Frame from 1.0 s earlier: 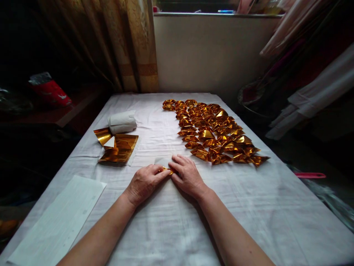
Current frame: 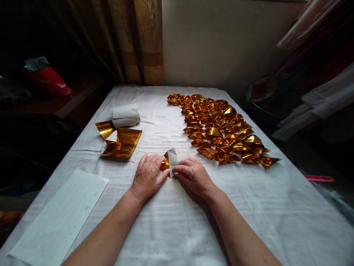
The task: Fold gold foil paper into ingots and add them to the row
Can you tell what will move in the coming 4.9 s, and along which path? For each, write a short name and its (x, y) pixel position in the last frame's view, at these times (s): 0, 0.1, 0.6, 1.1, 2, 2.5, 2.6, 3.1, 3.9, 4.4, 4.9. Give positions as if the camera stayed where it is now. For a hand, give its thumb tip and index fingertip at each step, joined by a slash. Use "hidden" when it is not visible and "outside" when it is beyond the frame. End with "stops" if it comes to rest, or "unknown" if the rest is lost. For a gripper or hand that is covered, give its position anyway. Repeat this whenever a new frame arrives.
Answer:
left hand: (168, 170)/(166, 163) (167, 170)/(167, 164) (169, 172)/(168, 166) (170, 173)/(168, 166) (166, 175)/(169, 161) (164, 177)/(168, 163) (164, 176)/(168, 163) (165, 175)/(172, 162) (166, 175)/(172, 165) (164, 175)/(169, 162) (159, 170)/(163, 162)
right hand: (176, 172)/(172, 170) (176, 172)/(172, 169) (175, 166)/(175, 166) (175, 169)/(175, 166) (181, 161)/(178, 149) (177, 164)/(171, 157) (175, 166)/(170, 162) (173, 164)/(170, 160) (175, 169)/(173, 163) (175, 170)/(174, 164) (183, 166)/(172, 159)

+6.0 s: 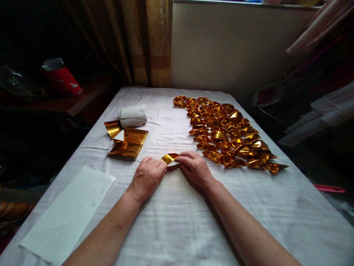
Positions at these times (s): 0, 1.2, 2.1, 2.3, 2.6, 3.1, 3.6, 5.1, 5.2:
left hand: (165, 167)/(164, 170) (159, 164)/(160, 161) (167, 175)/(167, 160) (166, 177)/(165, 161) (159, 173)/(161, 163) (159, 163)/(158, 164) (162, 165)/(162, 169) (174, 180)/(175, 165) (171, 182)/(172, 166)
right hand: (180, 163)/(175, 160) (174, 156)/(173, 156) (170, 168)/(169, 154) (172, 167)/(171, 153) (171, 167)/(170, 154) (173, 166)/(170, 157) (177, 163)/(176, 163) (178, 174)/(176, 160) (177, 174)/(176, 160)

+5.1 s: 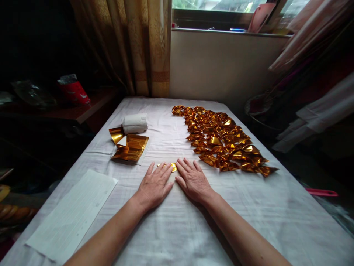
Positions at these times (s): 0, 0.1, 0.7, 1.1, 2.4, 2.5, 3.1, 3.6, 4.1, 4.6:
gold foil paper ingot: (171, 167) (171, 167) (169, 167) (169, 167) (165, 145) stops
left hand: (173, 182)/(174, 168) (170, 184)/(171, 169) (165, 170)/(164, 165) (166, 172)/(163, 167) (162, 148)/(162, 146) (162, 148)/(161, 146) (158, 147)/(159, 144) stops
right hand: (176, 176)/(175, 163) (176, 176)/(175, 163) (175, 167)/(175, 166) (177, 166)/(176, 165) (172, 142)/(170, 145) (172, 142)/(170, 145) (172, 145)/(168, 142) (173, 144)/(168, 141) (173, 145)/(170, 143) (174, 143)/(170, 144)

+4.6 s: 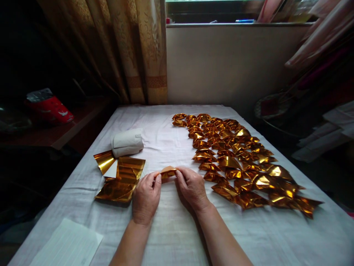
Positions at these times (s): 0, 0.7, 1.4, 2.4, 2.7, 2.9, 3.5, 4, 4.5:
gold foil paper ingot: (168, 172) (167, 175) (167, 175) (165, 173) (164, 171) (167, 170) (179, 126) stops
right hand: (178, 171)/(174, 170) (177, 173)/(172, 174) (176, 174)/(171, 176) (176, 175)/(175, 177) (177, 174)/(177, 176) (180, 169)/(180, 173) (187, 127)/(188, 128) stops

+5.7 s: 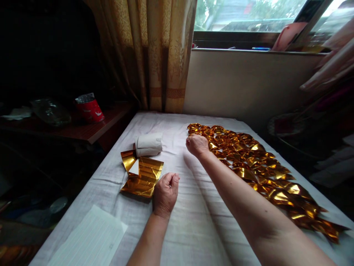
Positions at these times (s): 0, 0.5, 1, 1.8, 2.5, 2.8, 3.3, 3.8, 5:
gold foil sheet: (144, 177) (153, 169) (161, 180) (175, 185) (177, 184) (184, 178) (185, 174) (190, 200) (183, 189)
left hand: (176, 174)/(179, 181) (146, 169)/(156, 179) (145, 165)/(151, 166) (166, 177)/(162, 171) (166, 177)/(163, 170) (165, 172)/(162, 170) (158, 168)/(159, 163) (178, 178)/(181, 186) (179, 185)/(180, 176)
right hand: (189, 141)/(188, 143) (158, 182)/(156, 169) (174, 185)/(172, 179) (189, 184)/(190, 175) (193, 178)/(191, 180) (201, 172)/(199, 173) (203, 180)/(202, 182) (202, 193)/(203, 195) (193, 180)/(191, 180)

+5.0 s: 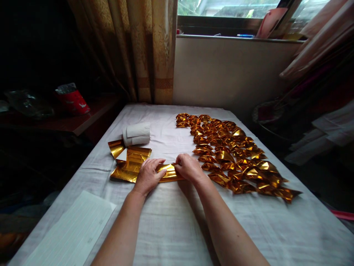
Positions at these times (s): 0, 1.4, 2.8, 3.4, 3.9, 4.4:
gold foil sheet: (168, 172) (175, 178) stops
left hand: (164, 169)/(165, 161) (170, 170)/(166, 175) (166, 169)/(167, 164) (172, 181)/(170, 172) (173, 182)/(170, 171) (172, 186)/(170, 171)
right hand: (178, 165)/(176, 164) (184, 169)/(183, 173) (183, 169)/(182, 170) (180, 173)/(180, 176) (178, 184)/(182, 184) (187, 182)/(187, 184)

